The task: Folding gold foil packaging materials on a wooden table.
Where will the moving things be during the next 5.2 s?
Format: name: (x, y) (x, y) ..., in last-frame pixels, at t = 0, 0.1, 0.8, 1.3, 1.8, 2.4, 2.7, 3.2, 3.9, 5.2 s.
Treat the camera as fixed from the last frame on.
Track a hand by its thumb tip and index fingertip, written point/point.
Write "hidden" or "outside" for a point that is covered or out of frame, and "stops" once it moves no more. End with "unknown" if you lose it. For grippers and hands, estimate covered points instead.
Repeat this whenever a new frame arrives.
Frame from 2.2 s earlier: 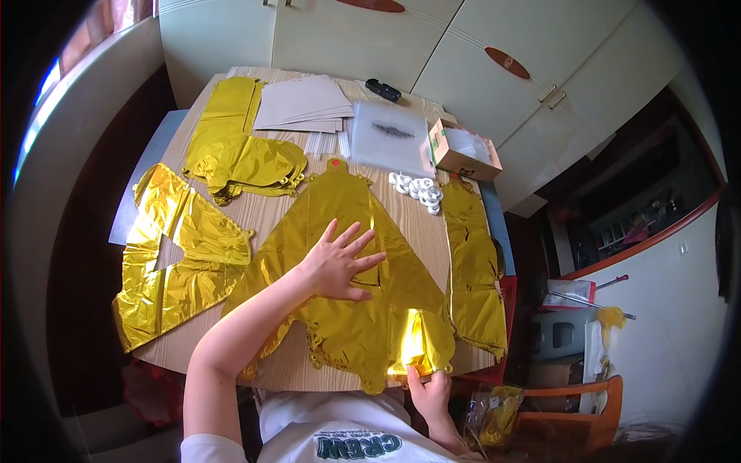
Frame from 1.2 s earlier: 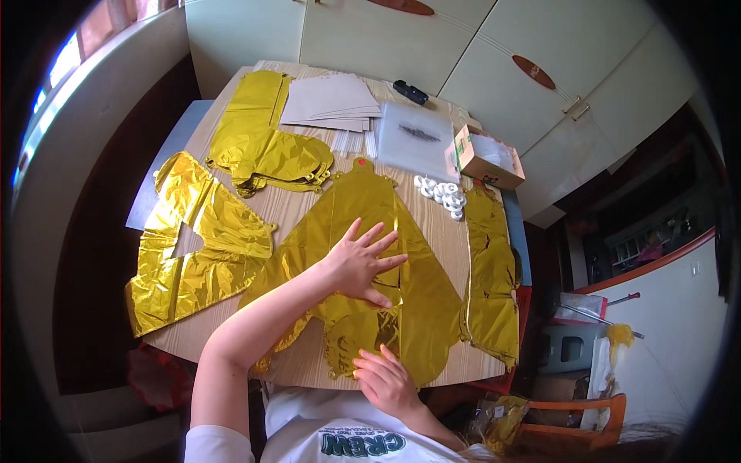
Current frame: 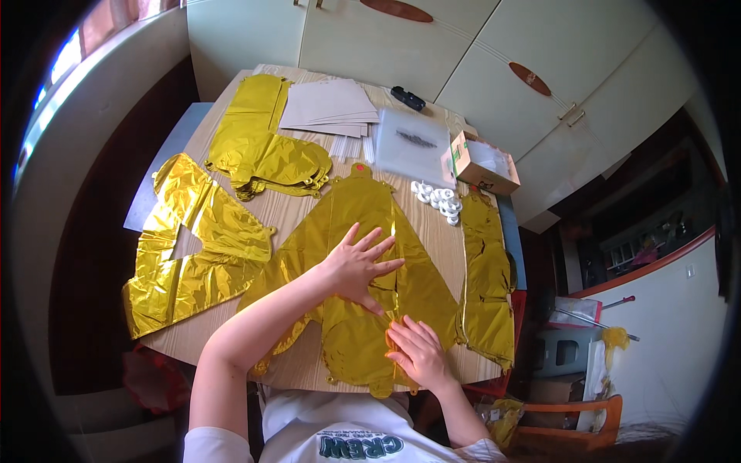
right hand: (388, 354)/(391, 332) (388, 355)/(391, 332) (386, 371)/(390, 312) (386, 373)/(389, 317) (382, 373)/(379, 334) (386, 358)/(391, 328) (385, 357)/(391, 320) (385, 376)/(392, 309) (419, 361)/(439, 351) (389, 361)/(391, 337)

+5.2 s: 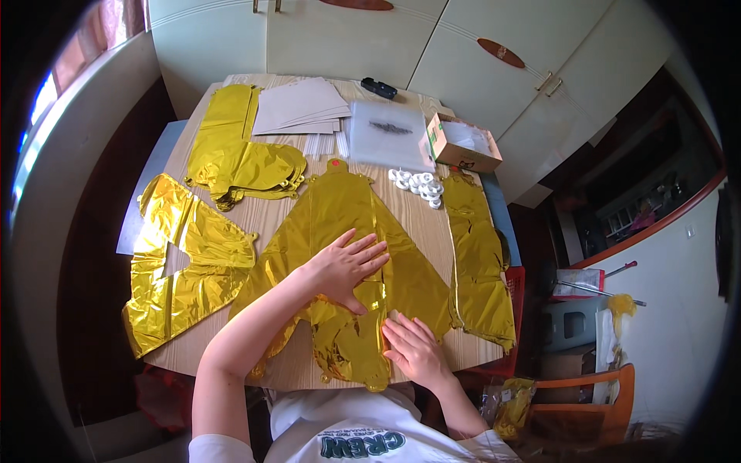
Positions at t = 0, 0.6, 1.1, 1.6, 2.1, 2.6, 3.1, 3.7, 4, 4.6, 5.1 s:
right hand: (385, 353)/(385, 328) (384, 356)/(379, 333) (382, 363)/(383, 327) (384, 375)/(382, 303) (388, 384)/(382, 304) (392, 315)/(395, 279) (387, 329)/(390, 292) (396, 323)/(409, 283) (418, 303)/(440, 290) (442, 305)/(454, 286) (349, 330)/(352, 293)

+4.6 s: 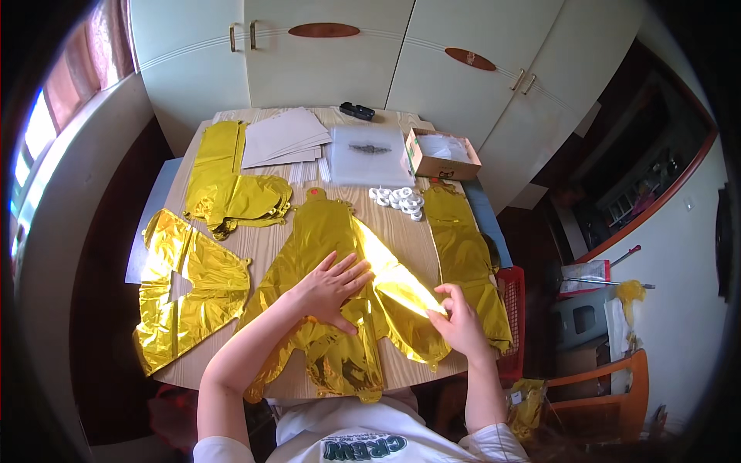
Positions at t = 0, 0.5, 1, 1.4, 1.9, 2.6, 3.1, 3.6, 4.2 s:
left hand: (353, 333)/(370, 270) (329, 321)/(336, 283) (319, 314)/(335, 281) (322, 313)/(331, 282) (323, 301)/(329, 280) (346, 281)/(333, 276) (341, 287)/(330, 281) (338, 285)/(330, 282) (336, 276)/(332, 268)
right hand: (428, 312)/(437, 292) (337, 340)/(337, 306) (376, 318)/(368, 296) (371, 314)/(363, 290) (377, 310)/(372, 286) (369, 323)/(367, 293) (369, 342)/(363, 304) (384, 349)/(376, 340) (385, 348)/(377, 342)

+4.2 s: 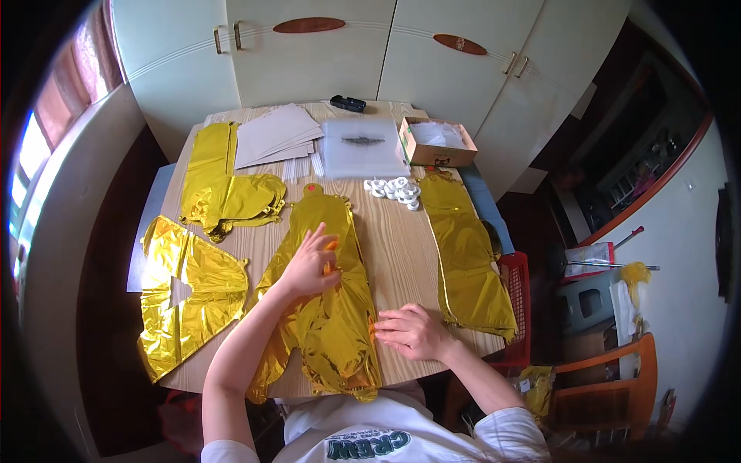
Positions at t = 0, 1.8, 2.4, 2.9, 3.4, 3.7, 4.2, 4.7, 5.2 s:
left hand: (335, 272)/(331, 263) (358, 310)/(362, 299) (355, 272)/(353, 269) (352, 245)/(348, 242) (364, 283)/(348, 235) (364, 288)/(350, 232) (367, 290)/(352, 233) (368, 254)/(354, 219) (302, 289)/(290, 254)
right hand: (388, 341)/(379, 336) (387, 342)/(380, 336) (385, 341)/(381, 337) (386, 342)/(380, 337) (388, 341)/(381, 338) (387, 319)/(378, 312) (397, 337)/(380, 332) (396, 334)/(382, 333) (365, 279)/(365, 251)

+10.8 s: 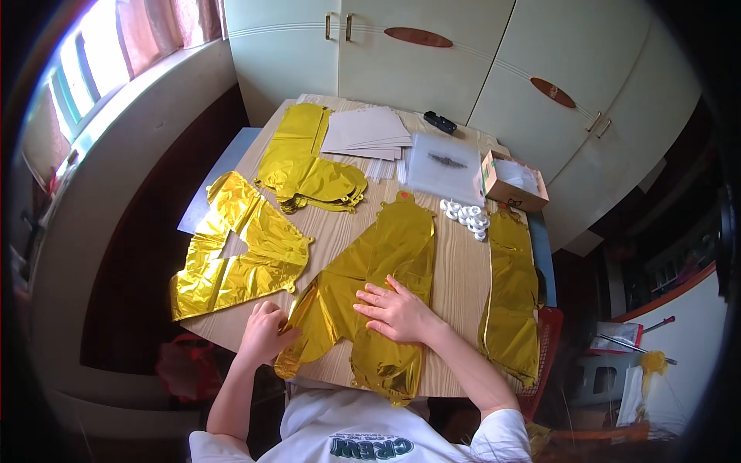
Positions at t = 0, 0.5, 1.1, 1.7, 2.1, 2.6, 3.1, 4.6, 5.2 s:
left hand: (299, 333)/(283, 324) (326, 313)/(327, 306) (355, 329)/(350, 328) (389, 342)/(370, 340) (385, 330)/(378, 316) (368, 292)/(375, 249) (369, 289)/(374, 243) (349, 334)/(372, 275) (354, 314)/(368, 270)
right hand: (369, 326)/(358, 307) (369, 320)/(362, 301) (364, 301)/(357, 286) (378, 284)/(380, 268) (393, 305)/(394, 295) (395, 304)/(394, 303) (397, 304)/(395, 304) stops

